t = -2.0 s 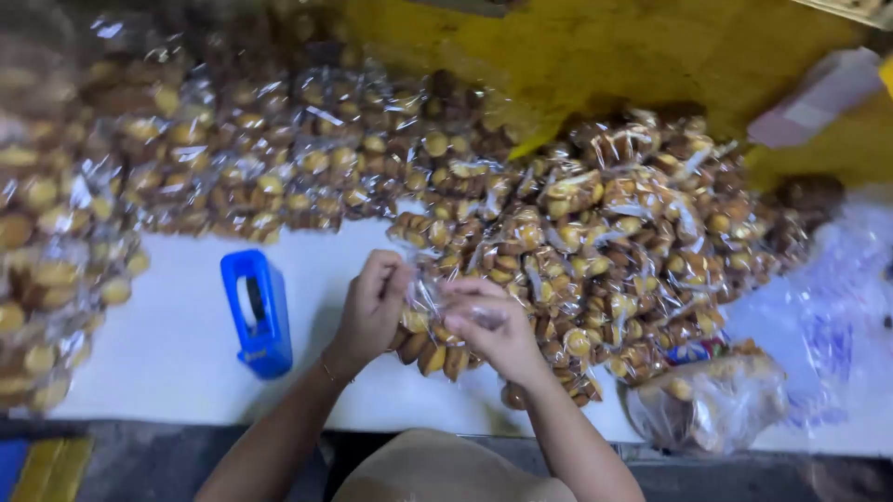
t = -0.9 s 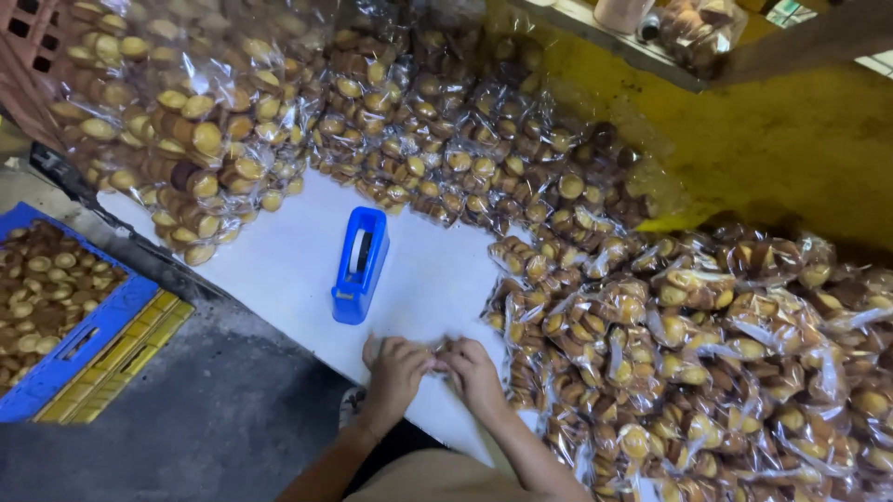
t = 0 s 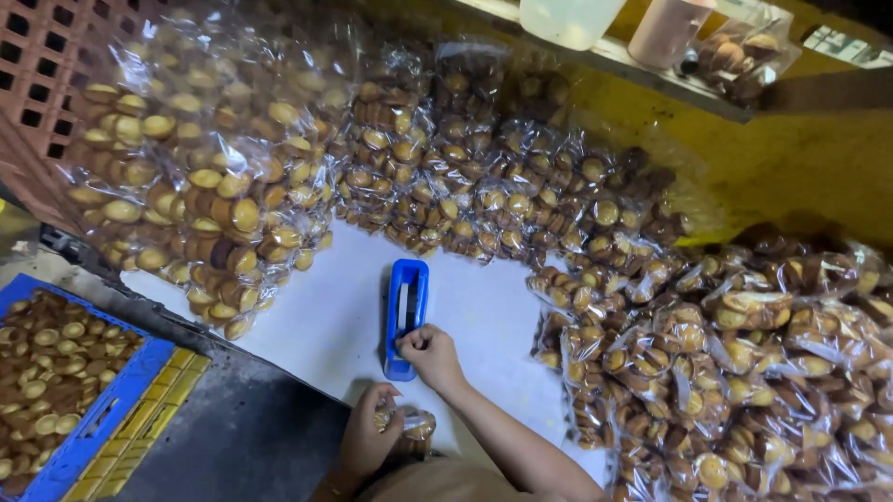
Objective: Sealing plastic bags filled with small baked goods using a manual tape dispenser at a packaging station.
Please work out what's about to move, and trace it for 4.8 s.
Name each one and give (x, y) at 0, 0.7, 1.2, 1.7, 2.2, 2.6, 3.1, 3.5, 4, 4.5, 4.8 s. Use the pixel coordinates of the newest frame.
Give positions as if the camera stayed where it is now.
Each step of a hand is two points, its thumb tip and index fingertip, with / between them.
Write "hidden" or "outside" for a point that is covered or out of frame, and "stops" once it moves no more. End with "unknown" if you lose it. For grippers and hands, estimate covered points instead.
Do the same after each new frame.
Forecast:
clear bag of small pastries: (409, 431) (431, 338) (483, 346) (650, 398) hidden hidden hidden hidden hidden hidden hidden
clear bag of small pastries: hidden hidden hidden (518, 148) (577, 400) (543, 474) (508, 464) (492, 431) (410, 422) (450, 356) (487, 371)
left hand: (398, 411)/(397, 396) (418, 311)/(432, 278) (471, 307)/(496, 274) (534, 136)/(526, 142) (574, 357)/(556, 346) (544, 466)/(536, 458) (507, 446)/(504, 448) (494, 421)/(485, 427) (398, 402)/(388, 397) (446, 377)/(446, 382) (507, 253)/(501, 256)
right hand: (402, 344)/(408, 353) (459, 329)/(436, 339) (472, 342)/(486, 326) (685, 420)/(696, 406) (584, 397)/(587, 391) (546, 450)/(538, 446) (515, 446)/(519, 435) (506, 417)/(498, 424) (398, 347)/(418, 356) (456, 356)/(468, 345) (482, 383)/(508, 367)

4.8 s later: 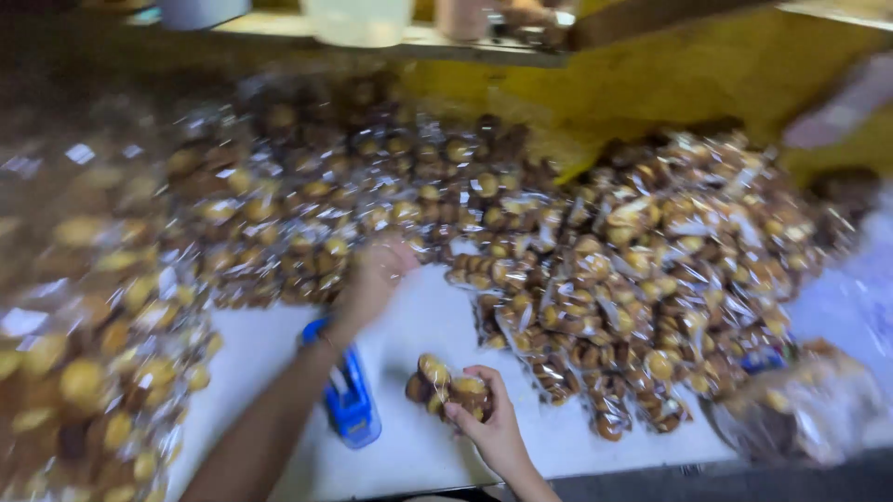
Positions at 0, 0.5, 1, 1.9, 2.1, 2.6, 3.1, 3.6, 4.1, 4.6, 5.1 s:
clear bag of small pastries: (446, 390) (646, 265) hidden hidden hidden hidden hidden hidden hidden hidden hidden
clear bag of small pastries: hidden (372, 227) (512, 438) (467, 431) (458, 436) (390, 480) (418, 396) (636, 224) (726, 126) stops
clear bag of small pastries: hidden hidden hidden hidden hidden hidden hidden (344, 222) (507, 342) (520, 486) (523, 461)
left hand: (413, 267)/(409, 274) (364, 197)/(364, 200) (520, 392)/(509, 402) (476, 434)/(464, 432) (450, 420)/(441, 435) (375, 469)/(362, 476) (420, 420)/(425, 417) (375, 204)/(353, 203) (493, 318)/(493, 305) (511, 443)/(509, 427) (520, 458)/(519, 457)
right hand: (448, 406)/(464, 375) (667, 305)/(660, 294) (542, 425)/(534, 429) (478, 430)/(472, 428) (459, 408)/(470, 423) (355, 435)/(366, 438) (418, 385)/(425, 373) (637, 291)/(668, 279) (500, 345)/(502, 301) (571, 496)/(522, 479) (505, 418)/(500, 405)

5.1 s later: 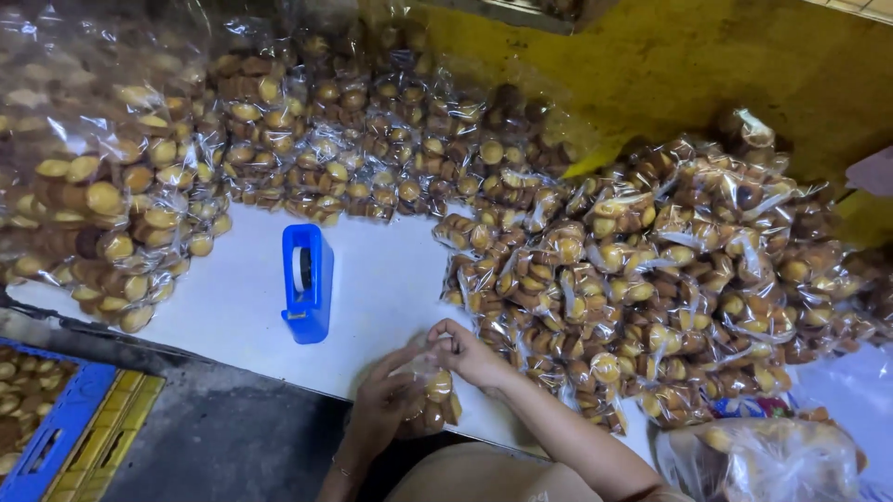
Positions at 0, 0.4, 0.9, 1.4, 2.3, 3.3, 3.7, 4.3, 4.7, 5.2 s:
clear bag of small pastries: (428, 395) (407, 370) (390, 372) (302, 381) (373, 327) hidden hidden hidden hidden hidden
clear bag of small pastries: hidden hidden hidden hidden (298, 164) (433, 397) (421, 391) (401, 369) (328, 377) (292, 319)
left hand: (422, 386)/(422, 385) (404, 361)/(390, 343) (373, 350)/(360, 361) (286, 356)/(270, 372) (313, 158)/(307, 164) (443, 390)/(429, 380) (418, 377)/(421, 367) (396, 355)/(391, 364) (311, 358)/(297, 363) (283, 299)/(273, 300)
right hand: (431, 356)/(430, 343) (414, 356)/(401, 349) (388, 339)/(401, 343) (308, 336)/(316, 341) (380, 319)/(392, 308) (433, 375)/(435, 373) (426, 362)/(429, 356) (402, 350)/(407, 359) (293, 299)/(313, 309) (300, 302)/(296, 313)

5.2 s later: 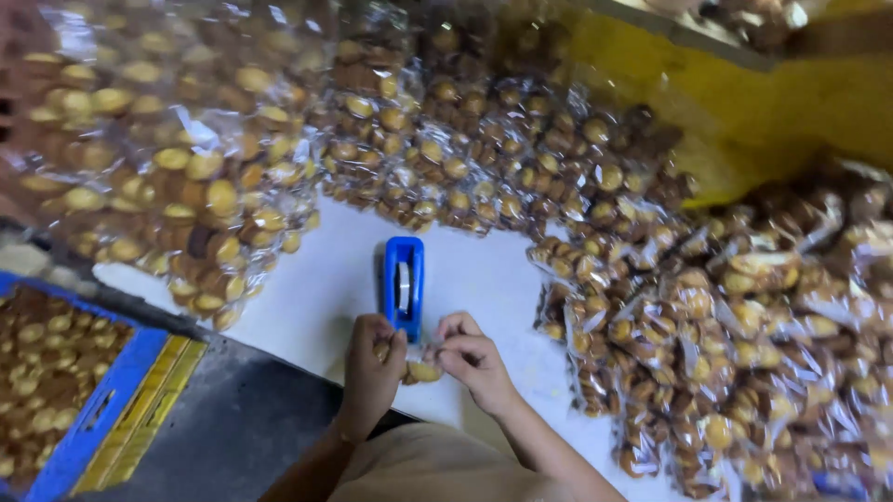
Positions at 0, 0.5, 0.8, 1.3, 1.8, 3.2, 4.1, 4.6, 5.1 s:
clear bag of small pastries: (419, 364) (518, 351) outside hidden hidden hidden hidden hidden hidden
clear bag of small pastries: hidden hidden (466, 235) (489, 271) (593, 425) (532, 422) (519, 436) (526, 407) (504, 406)
left hand: (400, 334)/(390, 335) (482, 248)/(481, 239) (472, 222)/(468, 223) (520, 259)/(510, 263) (595, 434)/(588, 414) (531, 443)/(520, 410) (523, 405)/(516, 403) (535, 408)/(535, 394) (507, 405)/(499, 405)
right hand: (443, 356)/(430, 363) (506, 363)/(529, 329) (728, 340)/(763, 339) (569, 360)/(568, 332) (611, 417)/(649, 419) (542, 423)/(535, 410) unknown

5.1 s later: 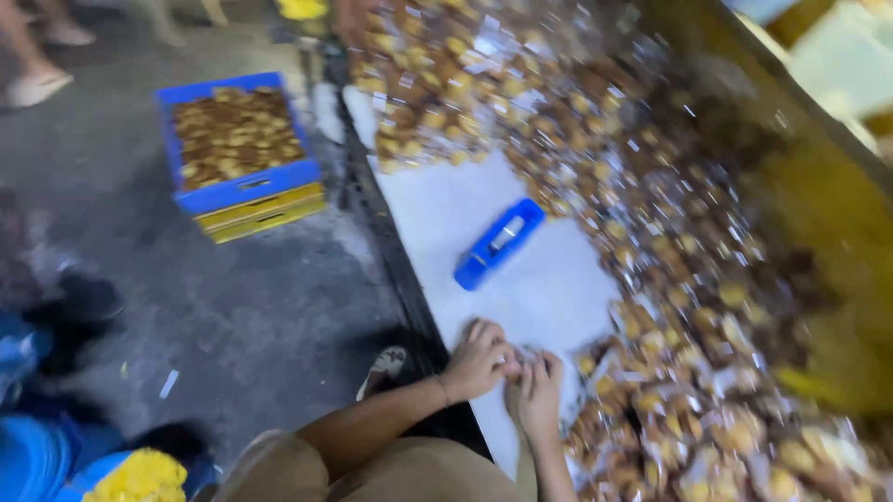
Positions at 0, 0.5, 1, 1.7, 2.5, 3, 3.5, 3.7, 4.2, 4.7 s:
clear bag of small pastries: (513, 368) (458, 333) (477, 294) (508, 313) hidden hidden hidden hidden hidden hidden
clear bag of small pastries: hidden hidden hidden (579, 143) (546, 390) outside (479, 419) (508, 355) (507, 330) (456, 330)
left hand: (518, 365)/(510, 362) (457, 310)/(446, 310) (474, 272)/(463, 277) (599, 161)/(579, 157) (567, 359)/(560, 351) unknown
right hand: (529, 366)/(523, 365) (484, 256)/(490, 259) (488, 280)/(485, 280) (502, 311)/(524, 310) (583, 405)/(588, 405) outside/(569, 495) (517, 426)/(529, 428) (530, 362)/(536, 352) (523, 327)/(523, 332) (483, 241)/(482, 253)

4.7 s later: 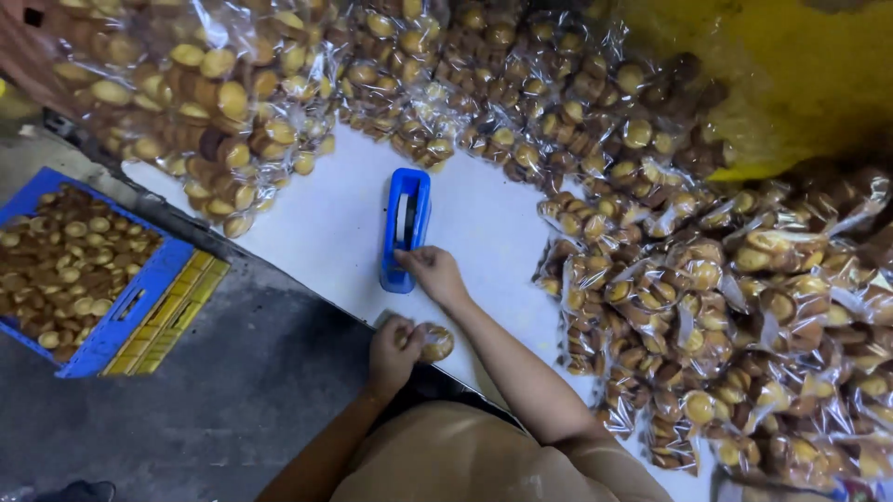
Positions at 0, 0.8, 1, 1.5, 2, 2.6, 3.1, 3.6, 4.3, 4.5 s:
clear bag of small pastries: (430, 343) (541, 356) (541, 370) outside (765, 342) hidden hidden hidden hidden hidden
clear bag of small pastries: (488, 142) (488, 142) (488, 142) (482, 140) (503, 226) (504, 367) (547, 421) (511, 349) (443, 347) (418, 347)
left hand: (423, 326)/(410, 336) (542, 338)/(539, 338) (541, 333)/(544, 330) (488, 130)/(481, 108) (512, 186)/(509, 188) (526, 324)/(516, 321) (565, 406)/(556, 397) (510, 345)/(509, 320) (434, 330)/(426, 333) (405, 328)/(397, 333)
right hand: (399, 255)/(406, 262) (569, 340)/(570, 340) (547, 391)/(565, 360) (874, 294)/outside (514, 278)/(553, 259) (528, 370)/(526, 383) (586, 399)/(579, 396) (524, 352)/(519, 340) (422, 312)/(439, 285) (382, 252)/(387, 255)

